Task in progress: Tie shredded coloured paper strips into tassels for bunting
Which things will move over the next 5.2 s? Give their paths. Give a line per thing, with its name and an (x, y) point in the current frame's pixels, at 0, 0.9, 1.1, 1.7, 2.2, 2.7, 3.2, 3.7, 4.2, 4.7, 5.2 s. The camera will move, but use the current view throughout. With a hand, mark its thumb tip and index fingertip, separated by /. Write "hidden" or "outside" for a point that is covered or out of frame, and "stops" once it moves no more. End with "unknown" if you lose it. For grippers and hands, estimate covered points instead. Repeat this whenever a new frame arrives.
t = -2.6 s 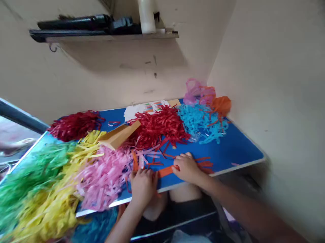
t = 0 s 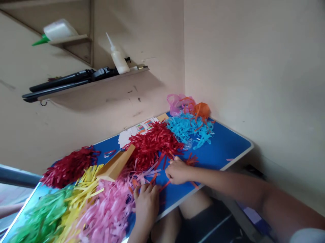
orange paper tassel: (165, 185) (177, 230) (175, 242) outside outside outside outside outside outside outside outside
left hand: (156, 191)/(161, 188) (168, 234)/(175, 234) (167, 238)/(171, 235) unknown
right hand: (171, 179)/(171, 179) (175, 238)/(181, 237) (172, 242)/(177, 233) (178, 175)/(178, 175) (188, 149)/(189, 147) (189, 149)/(190, 148) (181, 167)/(179, 167) (166, 226)/(168, 218) (168, 228)/(170, 217) (167, 236)/(165, 238) (169, 230)/(171, 227)

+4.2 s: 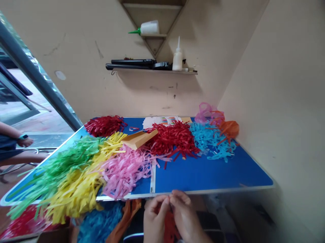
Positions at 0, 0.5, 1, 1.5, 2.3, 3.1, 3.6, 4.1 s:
orange paper tassel: (170, 226) (168, 228) (170, 231) (167, 232) (168, 230) (171, 229) (173, 233) (171, 233)
left hand: (169, 199)/(169, 200) (169, 200)/(168, 205) (170, 203)/(170, 205) (168, 207)/(168, 208) (167, 212)/(170, 211) (172, 216)/(174, 218) (172, 219)/(176, 217) (169, 209)/(169, 213)
right hand: (172, 199)/(173, 194) (169, 204)/(167, 204) (172, 201)/(172, 201) (172, 206)/(170, 206) (174, 205)/(174, 209) (178, 208)/(177, 212) (178, 211)/(177, 213) (174, 214)/(175, 208)

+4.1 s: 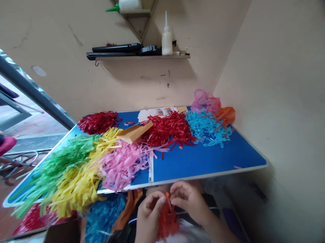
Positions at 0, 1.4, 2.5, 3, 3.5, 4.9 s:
orange paper tassel: (168, 217) (174, 222) (170, 224) (157, 217) (181, 221) (168, 216)
white ribbon: hidden hidden (196, 203) (202, 192) (211, 184) (176, 193)
left hand: (165, 196)/(166, 200) (170, 203)/(171, 205) (175, 195)/(172, 199) (161, 185)/(159, 187) (174, 183)/(173, 185) (163, 193)/(163, 190)
right hand: (170, 200)/(171, 195) (176, 198)/(173, 203) (217, 207)/(217, 211) (300, 169)/(289, 169) (190, 177)/(183, 182) (179, 180)/(176, 183)

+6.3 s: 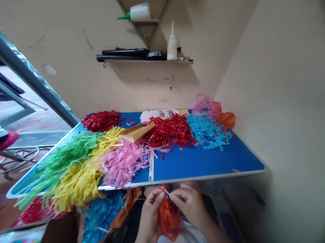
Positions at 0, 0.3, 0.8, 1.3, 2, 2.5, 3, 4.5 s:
orange paper tassel: (168, 216) (170, 220) (182, 201) (183, 205) (187, 216) stops
white ribbon: (168, 193) (173, 195) (197, 189) (211, 190) (199, 208) (199, 208) (199, 208) hidden
blue paper tassel: hidden hidden hidden (213, 140) (179, 156) (181, 189) (178, 199) (180, 209)
left hand: (164, 193)/(162, 192) (170, 198)/(162, 193) (179, 196)/(173, 186) unknown
right hand: (171, 193)/(170, 200) (171, 198)/(167, 191) (211, 164)/(207, 172) (210, 149)/(209, 150) (201, 158)/(202, 152) (184, 170)/(182, 173) (181, 179)/(181, 181) (176, 185)/(176, 191)

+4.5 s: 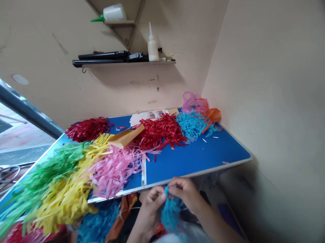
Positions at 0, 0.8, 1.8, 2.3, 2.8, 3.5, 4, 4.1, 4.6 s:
white ribbon: hidden (169, 188) (175, 163) (177, 154) (177, 154) (164, 152) (163, 158) (165, 159) (171, 166)
blue paper tassel: (171, 211) (166, 214) hidden hidden hidden hidden hidden (153, 157) (153, 157)
red paper tassel: hidden hidden hidden (153, 130) (147, 124) (150, 144) (153, 156) (161, 153) (157, 161)
left hand: (167, 194)/(166, 196) (164, 186)/(166, 189) unknown
right hand: (166, 188)/(168, 193) (171, 186)/(169, 178) unknown

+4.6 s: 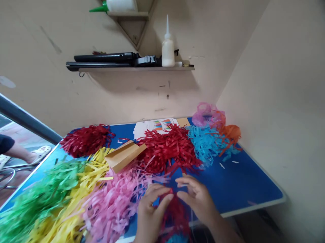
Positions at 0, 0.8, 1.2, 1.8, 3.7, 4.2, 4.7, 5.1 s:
white ribbon: (191, 216) (181, 194) (178, 192) (172, 191) (197, 183) stops
red paper tassel: (174, 213) (176, 213) (175, 212) (169, 216) outside stops
left hand: (174, 194)/(173, 191) (172, 202)/(169, 198) (176, 201)/(176, 201) (169, 195)/(165, 189) (77, 218)/(82, 212) (107, 214)/(100, 205) (108, 209)/(108, 201) (110, 207)/(111, 202)
right hand: (175, 191)/(173, 184) (181, 194)/(176, 195) (179, 193)/(176, 196) (174, 192)/(179, 208) (131, 199)/(128, 200) (126, 190)/(129, 191) (126, 193)/(127, 192) (126, 192)/(120, 188)

